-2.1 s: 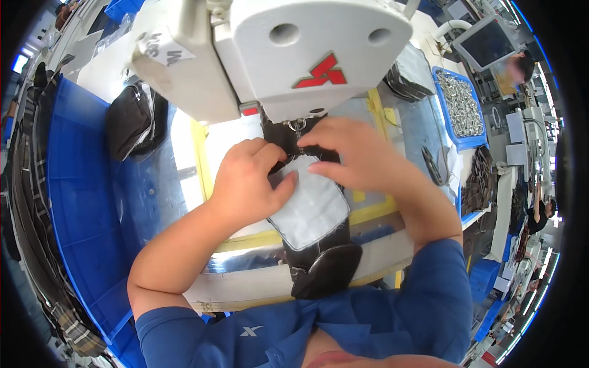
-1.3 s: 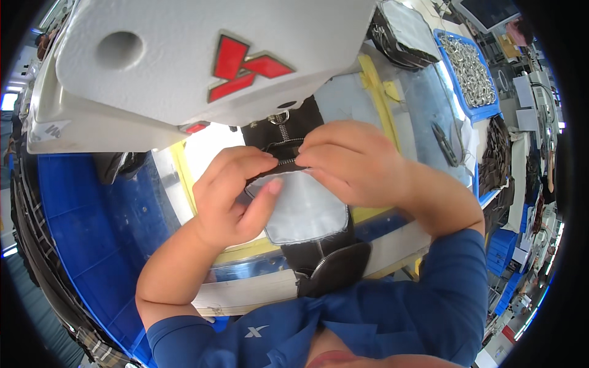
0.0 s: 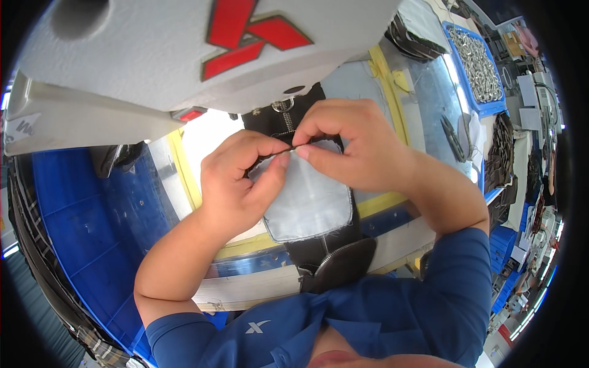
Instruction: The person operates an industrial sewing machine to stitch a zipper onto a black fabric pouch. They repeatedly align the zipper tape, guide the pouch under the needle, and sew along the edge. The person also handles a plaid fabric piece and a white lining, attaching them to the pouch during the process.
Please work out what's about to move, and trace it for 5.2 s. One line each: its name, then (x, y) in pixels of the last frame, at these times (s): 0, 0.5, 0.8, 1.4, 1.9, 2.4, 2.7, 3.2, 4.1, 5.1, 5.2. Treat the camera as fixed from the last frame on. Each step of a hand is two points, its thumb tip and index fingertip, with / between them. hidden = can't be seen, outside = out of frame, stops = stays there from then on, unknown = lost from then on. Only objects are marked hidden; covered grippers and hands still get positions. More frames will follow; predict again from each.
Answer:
black zippered pouch with white lining: (313, 210) (312, 209) (311, 202) (304, 188) (295, 182) (299, 186) (307, 181) (315, 180) (317, 176) (320, 186) (317, 185)
left hand: (281, 159)/(281, 149) (282, 155)/(279, 147) (271, 136)/(260, 134) (250, 108)/(245, 100) (244, 104)/(238, 90) (249, 105)/(244, 89) (251, 103)/(246, 84) (252, 115)/(246, 102) (251, 122)/(249, 108) (303, 201)/(302, 136) (296, 203)/(295, 139)
right hand: (304, 151)/(303, 142) (301, 145)/(303, 143) (298, 129)/(304, 129) (293, 90)/(302, 88) (289, 84)/(297, 86) (289, 84)/(294, 80) (295, 81)/(304, 78) (300, 83)/(310, 82) (305, 83)/(296, 72) (311, 84)/(298, 78) (312, 87)/(297, 81)

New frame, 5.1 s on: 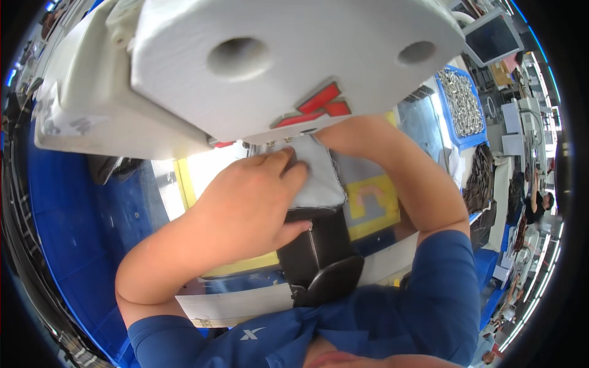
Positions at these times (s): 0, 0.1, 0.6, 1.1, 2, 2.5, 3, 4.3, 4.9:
black zippered pouch with white lining: (315, 212) (311, 211) (312, 211) (313, 210) (317, 206) (305, 193) (314, 201) (453, 246) hidden
left hand: (299, 224)/(302, 166) (292, 226)/(296, 169) (292, 230)/(287, 173) (290, 229)/(287, 173) (299, 241)/(321, 189) (309, 310)/(331, 295) (313, 321)/(323, 318) (353, 299)/(374, 286) (50, 304)/(40, 303)
right hand: (313, 119)/(301, 112) (313, 121)/(300, 115) (311, 129)/(296, 112) (301, 129)/(298, 114) (318, 113)/(312, 109) (312, 115)/(318, 114) (363, 188)/(371, 170) (500, 217)/(502, 212) (414, 174)/(413, 168)

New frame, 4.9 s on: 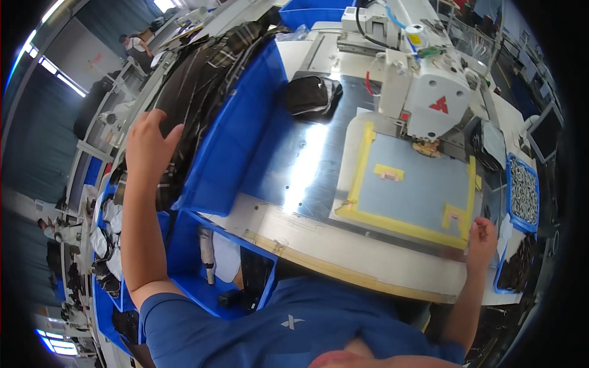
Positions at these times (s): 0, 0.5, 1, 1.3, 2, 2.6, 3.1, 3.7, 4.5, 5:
black zipper panel with plaid ends: (181, 101) (173, 114) (363, 150) (407, 204) (415, 208) (421, 214) (428, 210) (422, 211) stops
left hand: (175, 128)/(163, 120) (155, 116)/(149, 119) (350, 229)/(349, 224) (385, 254)/(383, 227) (424, 190)/(431, 178) (414, 224)/(427, 209) (406, 216)/(419, 220) (397, 223)/(410, 226) (401, 207)/(413, 211) (400, 228)/(408, 236)
right hand: (475, 225)/(476, 221) (467, 224)/(468, 222) (416, 223)/(394, 201) (404, 232)/(397, 213) (450, 179)/(449, 147) (432, 208)/(429, 179) (429, 208)/(428, 182) (424, 206)/(427, 186) (432, 211)/(435, 187) (428, 218)/(430, 209)

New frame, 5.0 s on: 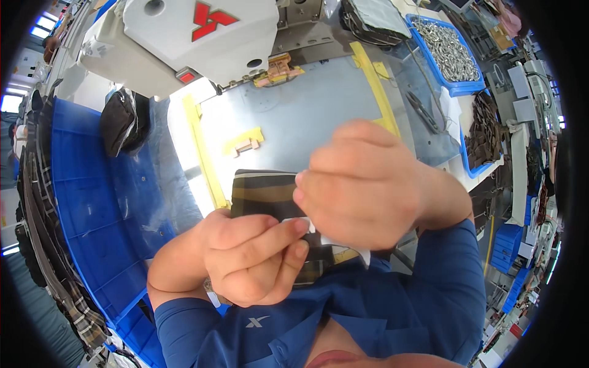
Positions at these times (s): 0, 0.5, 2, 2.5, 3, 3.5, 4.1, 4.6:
black zipper panel with plaid ends: (290, 213) (294, 223) (292, 228) (292, 225) (295, 199) (309, 165) (306, 156) (308, 157)
left hand: (284, 233)/(296, 252) (278, 225)/(277, 230) (285, 246)/(287, 227) (287, 229)/(293, 225) (282, 146)/(273, 135) (301, 160)/(285, 98) (305, 168)/(288, 100) (304, 168)/(287, 104)
right hand: (318, 201)/(309, 195) (318, 213)/(307, 202) (328, 235)/(323, 222) (323, 238)/(316, 224) (288, 141)/(296, 130) (294, 90)/(305, 78) (297, 135)/(295, 106) (299, 136)/(296, 104)

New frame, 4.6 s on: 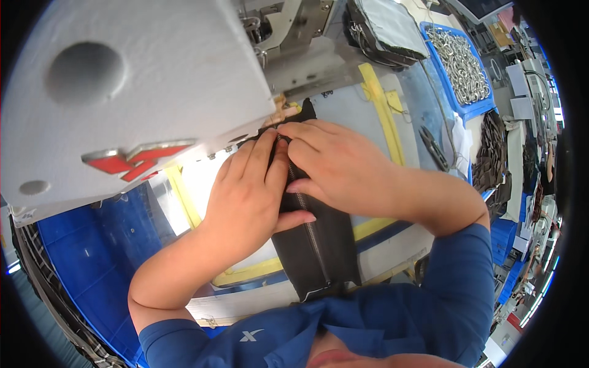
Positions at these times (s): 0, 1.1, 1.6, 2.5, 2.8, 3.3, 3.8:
small dark leather tab: hidden hidden (497, 146) (352, 143) (288, 127) (281, 132) (281, 139)
left hand: (303, 217)/(283, 148) (288, 212)/(271, 143) (286, 203)/(272, 140) (305, 213)/(297, 171) (308, 220)/(301, 177) (307, 222)/(300, 179) (303, 206)/(280, 154)
right hand: (297, 187)/(293, 150) (308, 159)/(313, 129) (494, 151)/(498, 152) (362, 137)/(357, 129) (296, 139)/(289, 126) (299, 152)/(287, 137) (296, 151)/(288, 140)

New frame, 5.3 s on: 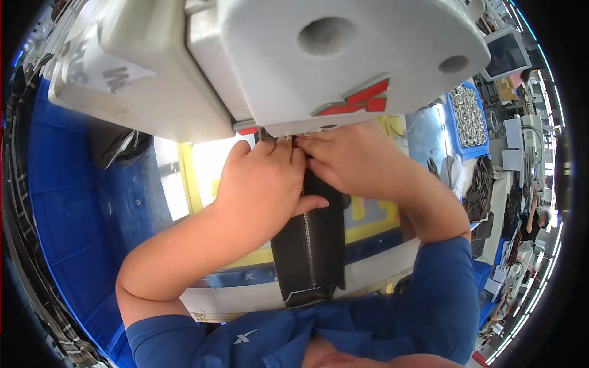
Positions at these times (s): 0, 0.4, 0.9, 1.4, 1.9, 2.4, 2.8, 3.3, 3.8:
black zipper panel with plaid ends: (307, 219) (308, 216) (306, 222) (322, 211) (328, 218) (332, 219) (332, 215) stops
left hand: (311, 205)/(288, 155) (311, 207)/(289, 153) (305, 208)/(286, 149) (309, 199)/(306, 147) (321, 211)/(324, 169) (327, 212)/(323, 155) (324, 218)/(321, 157) (321, 214)/(317, 151) (319, 212)/(318, 150)
right hand: (313, 163)/(308, 147) (317, 164)/(307, 145) (308, 166)/(300, 147) (445, 119)/(441, 115) (473, 128)/(472, 129) (339, 149)/(330, 142) (338, 150)/(333, 140) (342, 146)/(331, 134) (344, 158)/(331, 137)

